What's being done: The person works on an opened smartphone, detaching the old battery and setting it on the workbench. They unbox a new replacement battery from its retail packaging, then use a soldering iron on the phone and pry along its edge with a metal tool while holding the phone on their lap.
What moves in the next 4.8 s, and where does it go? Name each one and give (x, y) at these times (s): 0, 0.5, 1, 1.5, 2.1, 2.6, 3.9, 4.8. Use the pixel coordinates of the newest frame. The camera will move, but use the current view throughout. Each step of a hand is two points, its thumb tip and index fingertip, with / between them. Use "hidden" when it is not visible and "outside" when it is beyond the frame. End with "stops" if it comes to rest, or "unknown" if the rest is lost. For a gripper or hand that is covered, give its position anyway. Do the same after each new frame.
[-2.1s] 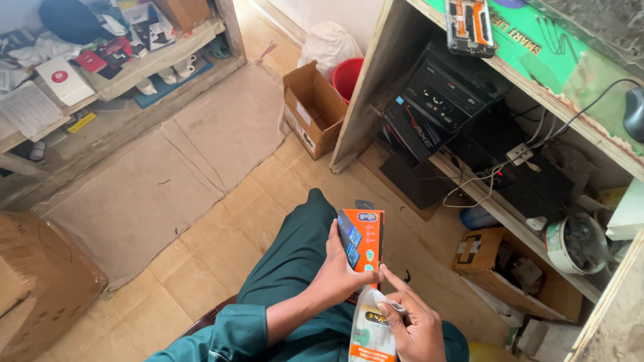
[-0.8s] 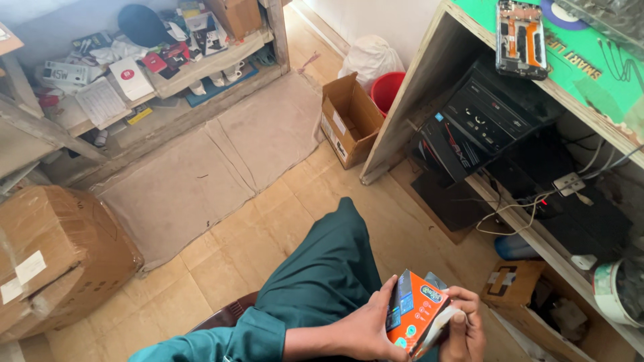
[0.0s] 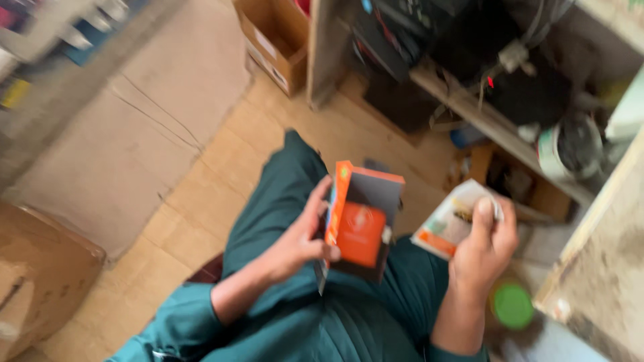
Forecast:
orange battery box: (359, 223) (351, 209) (349, 206) (351, 206) (349, 211) (384, 210) (377, 192) (542, 84)
white and orange plastic pouch: (453, 221) (356, 222) (354, 223) (353, 222) hidden hidden hidden hidden
left hand: (335, 254)/(330, 181) (331, 249)/(326, 176) (329, 246)/(325, 173) (338, 249)/(322, 172) (366, 252)/(319, 166) (361, 236)/(364, 219) (367, 218)/(366, 192) (500, 126)/(492, 104)
right hand: (483, 202)/(476, 201) (371, 200)/(377, 201) (368, 211)/(375, 205) (364, 215)/(375, 208) (376, 231)/(366, 220) (394, 231)/(388, 218) (396, 225)/(410, 206) (420, 248)/(413, 230)

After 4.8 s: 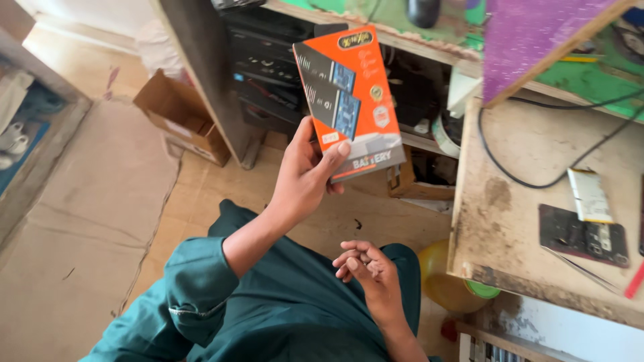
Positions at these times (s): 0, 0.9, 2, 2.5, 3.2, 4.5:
orange battery box: (348, 101) outside (331, 10) hidden hidden hidden
opened smartphone: hidden outside (278, 107) (327, 232) (339, 270) (305, 284)
left hand: (345, 139)/(338, 123) (322, 14)/(333, 21) (272, 166)/(271, 149) (307, 286)/(311, 269) (315, 251)/(325, 231) (296, 246)/(337, 227)
right hand: (351, 260)/(342, 247) (344, 266)/(337, 256) (351, 261)/(343, 251) (365, 245)/(352, 227) (367, 284)/(363, 270) (312, 281)/(321, 275)

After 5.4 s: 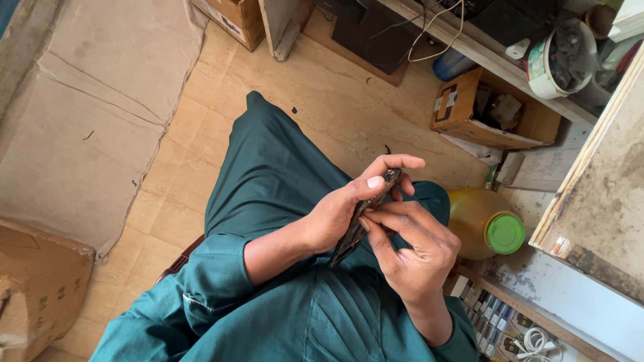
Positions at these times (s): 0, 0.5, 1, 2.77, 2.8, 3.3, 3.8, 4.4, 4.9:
opened smartphone: (365, 217) (362, 224) (360, 213) (331, 245) (331, 244) (332, 240) (342, 245) (361, 244) (354, 234)
blue and yellow soldering iron: hidden hidden hidden hidden hidden hidden hidden (619, 325) (482, 292)
left hand: (380, 180)/(418, 165) (386, 191)/(422, 177) (367, 174)/(408, 155) (331, 186)/(340, 197) (330, 186)/(339, 196) (334, 182)/(342, 193) (347, 184)/(354, 197) (371, 182)/(368, 195) (368, 179)/(366, 193)
right hand: (367, 218)/(374, 210) (365, 222)/(376, 218) (381, 221)/(389, 216) outside outside outside outside outside/(587, 316) (513, 289)/(488, 278)

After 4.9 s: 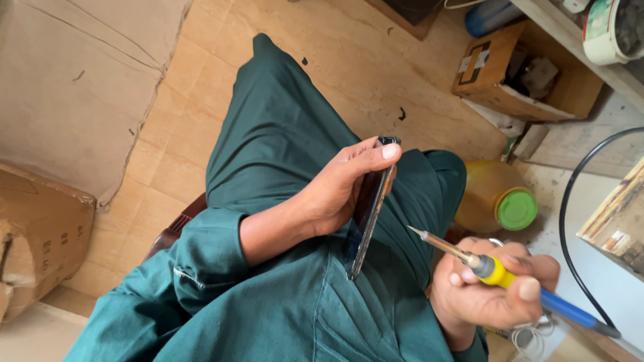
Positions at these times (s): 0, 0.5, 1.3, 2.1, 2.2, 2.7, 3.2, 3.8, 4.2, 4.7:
opened smartphone: (370, 208) (366, 200) stops
blue and yellow soldering iron: (503, 279) (468, 253) (459, 252) (460, 254) (460, 254) (466, 252) (466, 256) stops
right hand: (541, 279)/(512, 264) (482, 254)/(473, 242) (467, 250)/(466, 237) (468, 251)/(466, 240) (467, 251)/(467, 241) (474, 248)/(469, 240) (475, 250)/(471, 243) (478, 253)/(476, 246) stops

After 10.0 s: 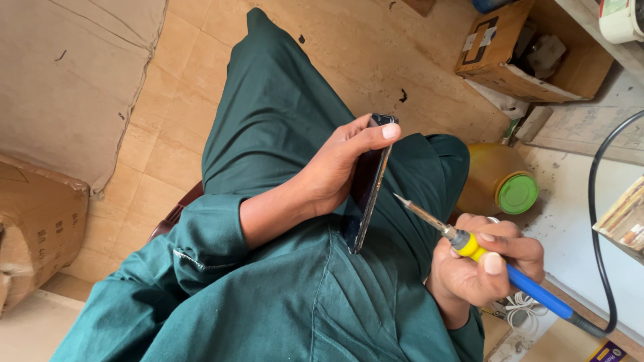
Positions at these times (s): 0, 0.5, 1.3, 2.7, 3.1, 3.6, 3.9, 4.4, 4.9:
opened smartphone: (368, 184) (369, 181) (371, 175) (370, 173) (380, 183) (383, 183) (381, 181) (381, 174) (378, 185)
blue and yellow soldering iron: (485, 257) (474, 249) (480, 256) (488, 259) (479, 207) (460, 195) (465, 196) (459, 197) (475, 209)
right hand: (493, 252)/(494, 242) (481, 243)/(481, 234) (490, 249)/(488, 239) (507, 253)/(499, 235) (430, 214)/(470, 202) (414, 195)/(456, 186) (411, 201)/(455, 189) (401, 205)/(448, 193) (419, 211)/(468, 206)

